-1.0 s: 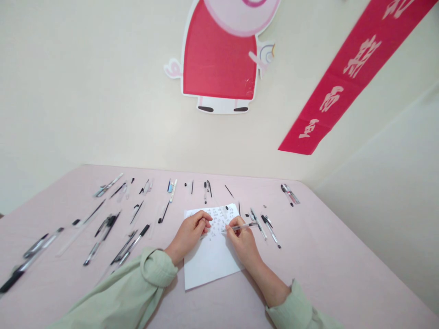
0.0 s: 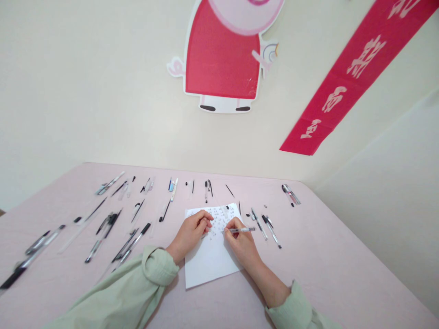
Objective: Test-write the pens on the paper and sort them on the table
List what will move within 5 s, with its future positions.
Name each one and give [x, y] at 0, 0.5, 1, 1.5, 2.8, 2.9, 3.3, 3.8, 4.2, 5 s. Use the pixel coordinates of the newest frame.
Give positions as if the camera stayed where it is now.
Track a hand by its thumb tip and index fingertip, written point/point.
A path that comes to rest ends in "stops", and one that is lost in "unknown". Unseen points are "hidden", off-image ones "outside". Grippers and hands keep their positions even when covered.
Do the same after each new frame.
left hand: [207, 220]/[212, 222] [207, 220]/[213, 222] [207, 221]/[213, 222] [207, 221]/[213, 222] [206, 221]/[213, 222] [206, 221]/[213, 222] [207, 220]/[213, 222] [207, 221]/[213, 223] [207, 221]/[213, 222] [222, 239]/[225, 235]

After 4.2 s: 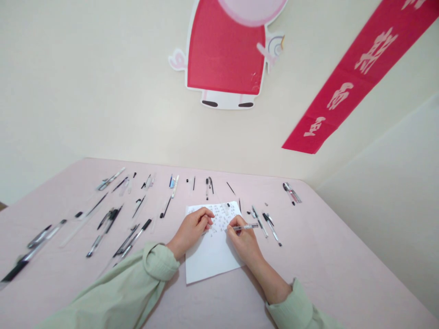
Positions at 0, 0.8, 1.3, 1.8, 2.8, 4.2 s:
clear gel pen with black ink: [244, 228] [242, 225] [234, 220] [233, 220] [229, 224] [228, 223]
left hand: [208, 218]/[213, 219] [222, 236]/[226, 232] [219, 230]/[217, 235] [217, 229]/[214, 235] [217, 230]/[214, 236] [216, 229]/[213, 231]
right hand: [231, 227]/[232, 231] [226, 223]/[228, 229] [252, 208]/[233, 214] [251, 207]/[236, 218] [243, 211]/[238, 223] [242, 210]/[232, 214]

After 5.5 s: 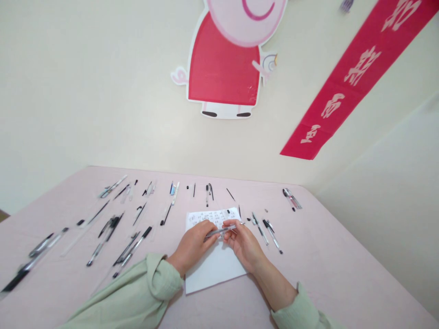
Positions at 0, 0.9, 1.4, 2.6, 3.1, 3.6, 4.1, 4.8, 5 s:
clear gel pen with black ink: [222, 230] [223, 228] [224, 226] [231, 224] [230, 225] [230, 225] [230, 222] [280, 201] [284, 207]
left hand: [217, 235]/[217, 237] [214, 236]/[217, 238] [205, 226]/[207, 227] [212, 232]/[213, 234] [212, 232]/[212, 235] [211, 232]/[212, 234] [214, 233]/[214, 236] [219, 237]/[216, 246] [219, 236]/[216, 246]
right hand: [236, 221]/[227, 225] [231, 230]/[222, 226] [237, 224]/[227, 223] [250, 214]/[233, 218] [247, 215]/[233, 220] [246, 214]/[232, 219] [238, 219]/[227, 217] [281, 210]/[283, 207] [287, 216]/[290, 213]

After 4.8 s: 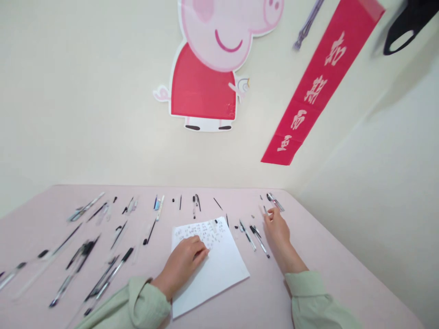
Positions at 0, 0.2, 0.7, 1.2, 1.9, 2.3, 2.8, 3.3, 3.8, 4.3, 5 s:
clear gel pen with black ink: [264, 207] [268, 211] [273, 205] [273, 203] [271, 202] stops
thin clear pen with black refill: [217, 204] [217, 204] [217, 204] [217, 204] [217, 204] [217, 204] [217, 204] [195, 228] [191, 234] [195, 233] [205, 222]
left hand: [207, 250]/[205, 260] [207, 249]/[205, 260] [207, 249]/[204, 259] [207, 249]/[204, 260] [207, 249]/[205, 259] [208, 249]/[205, 259] [207, 249]/[205, 259] [194, 225]/[199, 229] [191, 224]/[194, 233] [195, 227]/[200, 233] [190, 226]/[193, 223]
right hand: [266, 215]/[268, 212] [273, 220]/[275, 217] [279, 214]/[279, 214] [280, 210]/[281, 211] [279, 209]/[278, 212] [232, 217]/[230, 219] [223, 207]/[222, 207] [205, 233]/[203, 235] [208, 215]/[209, 214] [197, 232]/[197, 238] [221, 206]/[216, 213]

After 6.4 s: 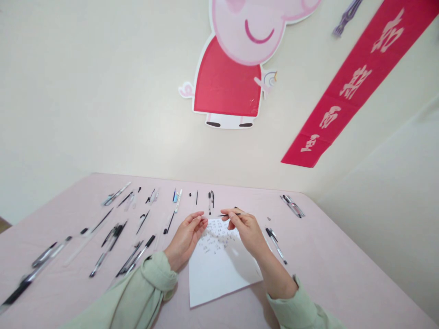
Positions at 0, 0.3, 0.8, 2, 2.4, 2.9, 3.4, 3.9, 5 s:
thin clear pen with black refill: [217, 216] [217, 217] [214, 221] [215, 222] stops
small black pen cap: [236, 207] [236, 207] [236, 207] [229, 227] [228, 226] stops
right hand: [229, 212]/[224, 226] [224, 218]/[218, 214] [246, 213]/[242, 212] [230, 230]/[227, 228] [229, 230]/[226, 228] [229, 229]/[226, 227] [229, 231]/[227, 230] [229, 230]/[227, 230] [228, 230]/[228, 242]

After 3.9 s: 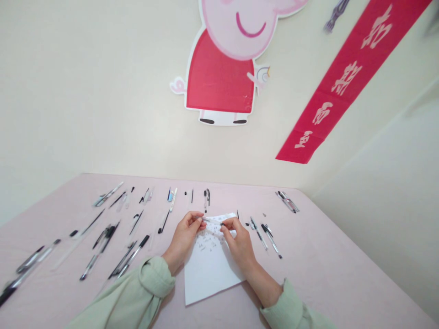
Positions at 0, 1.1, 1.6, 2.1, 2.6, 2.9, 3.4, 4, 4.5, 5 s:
thin clear pen with black refill: [211, 221] [212, 223] [212, 223] [212, 224] [212, 224] [212, 225] [212, 225] [212, 223] [215, 220] [214, 232]
small black pen cap: [222, 225] [221, 227] [222, 227] [222, 228] [222, 228] [222, 229] [222, 228] [221, 226] [228, 219] [223, 240]
right hand: [224, 227]/[223, 227] [224, 227]/[224, 239] [224, 228]/[224, 235] [223, 230]/[225, 234] [224, 228]/[226, 239] [224, 227]/[226, 239] [224, 227]/[227, 239] [224, 226]/[225, 235] [232, 219]/[227, 225] [227, 231]/[218, 229]

